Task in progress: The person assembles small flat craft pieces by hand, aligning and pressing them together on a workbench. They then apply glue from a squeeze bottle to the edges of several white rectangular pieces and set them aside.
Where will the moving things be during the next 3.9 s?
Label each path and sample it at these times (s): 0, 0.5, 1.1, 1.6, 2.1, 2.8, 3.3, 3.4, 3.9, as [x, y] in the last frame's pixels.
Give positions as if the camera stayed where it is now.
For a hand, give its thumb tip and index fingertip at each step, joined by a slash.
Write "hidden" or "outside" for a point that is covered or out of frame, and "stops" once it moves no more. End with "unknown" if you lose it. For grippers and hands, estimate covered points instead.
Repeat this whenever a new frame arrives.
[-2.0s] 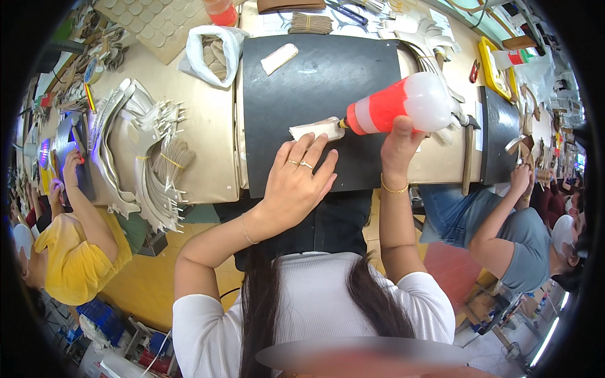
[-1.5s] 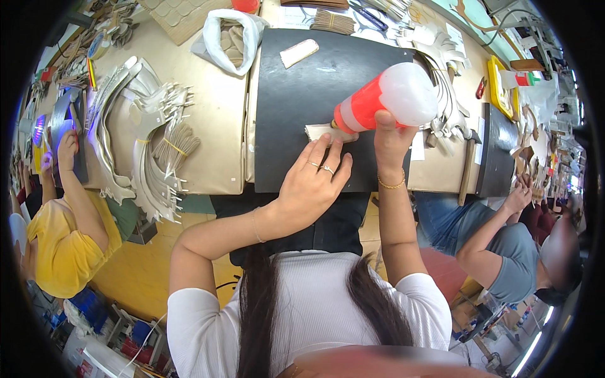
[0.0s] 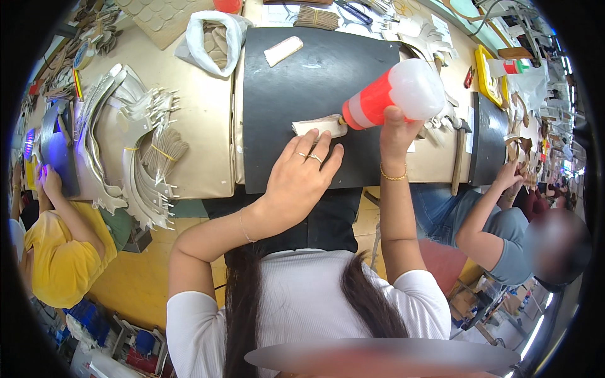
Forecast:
glue squeeze bottle with red label: [394, 96] [409, 123] [387, 148] [385, 134] [423, 133] [397, 95] [351, 89] [339, 89] [398, 90]
white rectangular piece: [319, 126] [319, 126] [321, 127] [319, 129] [301, 74] [295, 72] stops
left hand: [324, 170]/[338, 147] [311, 135]/[333, 116] [302, 129]/[297, 119] [303, 129]/[298, 120] [288, 76]/[285, 62] [317, 161]/[318, 146] [319, 176]/[323, 156] [319, 175]/[324, 155] [320, 169]/[326, 151]
right hand: [388, 109]/[399, 82] [415, 145]/[420, 101] [369, 171]/[397, 116] [408, 158]/[398, 108] [451, 151]/[434, 115] [398, 103]/[397, 86] [333, 99]/[342, 80] [318, 102]/[329, 82] [396, 98]/[398, 76]

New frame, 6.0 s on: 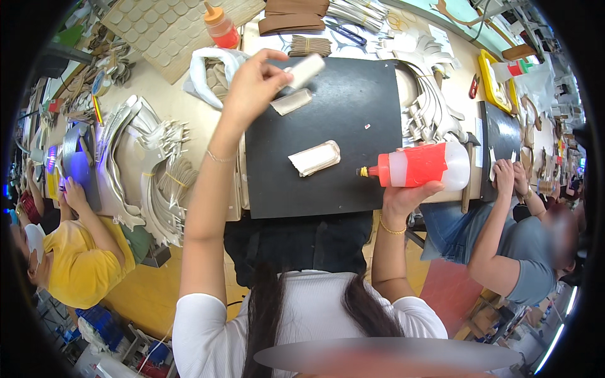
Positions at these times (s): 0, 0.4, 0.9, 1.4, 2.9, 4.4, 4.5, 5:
glue squeeze bottle with red label: [421, 165] [419, 158] [418, 157] [416, 157] [377, 100] [379, 120] [386, 123] [387, 150]
white rectangular piece: [303, 71] [269, 73] [277, 65] [278, 78] stops
left hand: [288, 79]/[284, 64] [261, 75]/[252, 60] [261, 66]/[251, 48] [261, 75]/[256, 61] [326, 202]/[331, 182] [320, 198]/[334, 175] [319, 192]/[332, 173] [299, 160]/[298, 146]
right hand: [443, 187]/[430, 142] [443, 178]/[427, 135] [443, 176]/[425, 135] [441, 174]/[425, 134] [373, 107]/[373, 91] [369, 132]/[382, 103] [381, 137]/[390, 104] [373, 169]/[401, 122]

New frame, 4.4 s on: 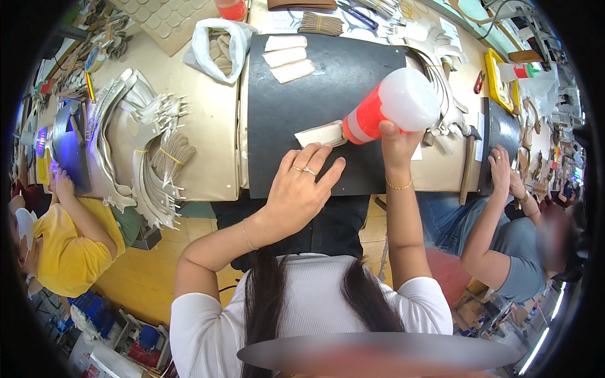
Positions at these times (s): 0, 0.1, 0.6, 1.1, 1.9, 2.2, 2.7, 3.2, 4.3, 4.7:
glue squeeze bottle with red label: [391, 107] [398, 111] [396, 139] [360, 152] [424, 147] [422, 146] [423, 145] [408, 125] [379, 95] [401, 128]
white rectangular piece: [320, 135] [320, 135] [321, 135] [322, 131] [321, 136] [317, 130] [298, 87] [303, 88] stops
left hand: [323, 184]/[340, 160] [322, 176]/[338, 158] [303, 143]/[302, 129] [304, 141]/[304, 129] [305, 130]/[303, 126] [301, 135]/[298, 127] [283, 91]/[275, 80] [310, 151]/[308, 130] [327, 178]/[335, 159] [306, 141]/[307, 124]
right hand: [383, 119]/[394, 90] [394, 125]/[402, 92] [382, 156]/[410, 112] [344, 178]/[374, 120] [451, 170]/[433, 121] [450, 167]/[432, 123] [453, 164]/[437, 123] [425, 143]/[421, 109] [392, 106]/[389, 82] [398, 145]/[418, 110]

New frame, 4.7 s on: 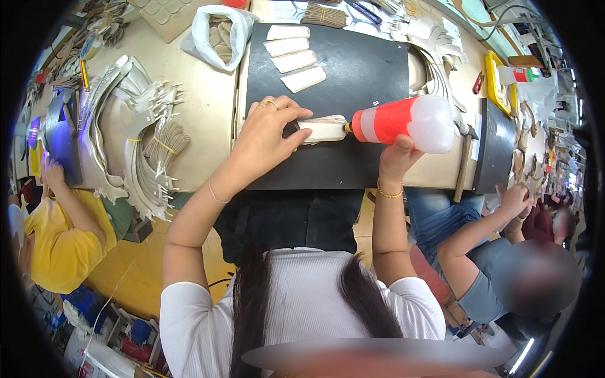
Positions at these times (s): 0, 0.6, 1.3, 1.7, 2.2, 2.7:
glue squeeze bottle with red label: [402, 123] [401, 146] [372, 147] [407, 143] [399, 141] [420, 148]
white rectangular piece: [321, 129] [322, 129] [323, 129] [321, 124] [315, 117] [344, 40]
left hand: [304, 133]/[306, 115] [305, 130]/[301, 121] [305, 128]/[301, 122] [303, 129]/[305, 116] [294, 110]/[293, 77] [335, 31]/outside
right hand: [399, 140]/[418, 106] [401, 170]/[419, 124] [399, 165]/[382, 119] [442, 148]/[401, 117] [431, 144]/[399, 114] [448, 160]/[422, 120]

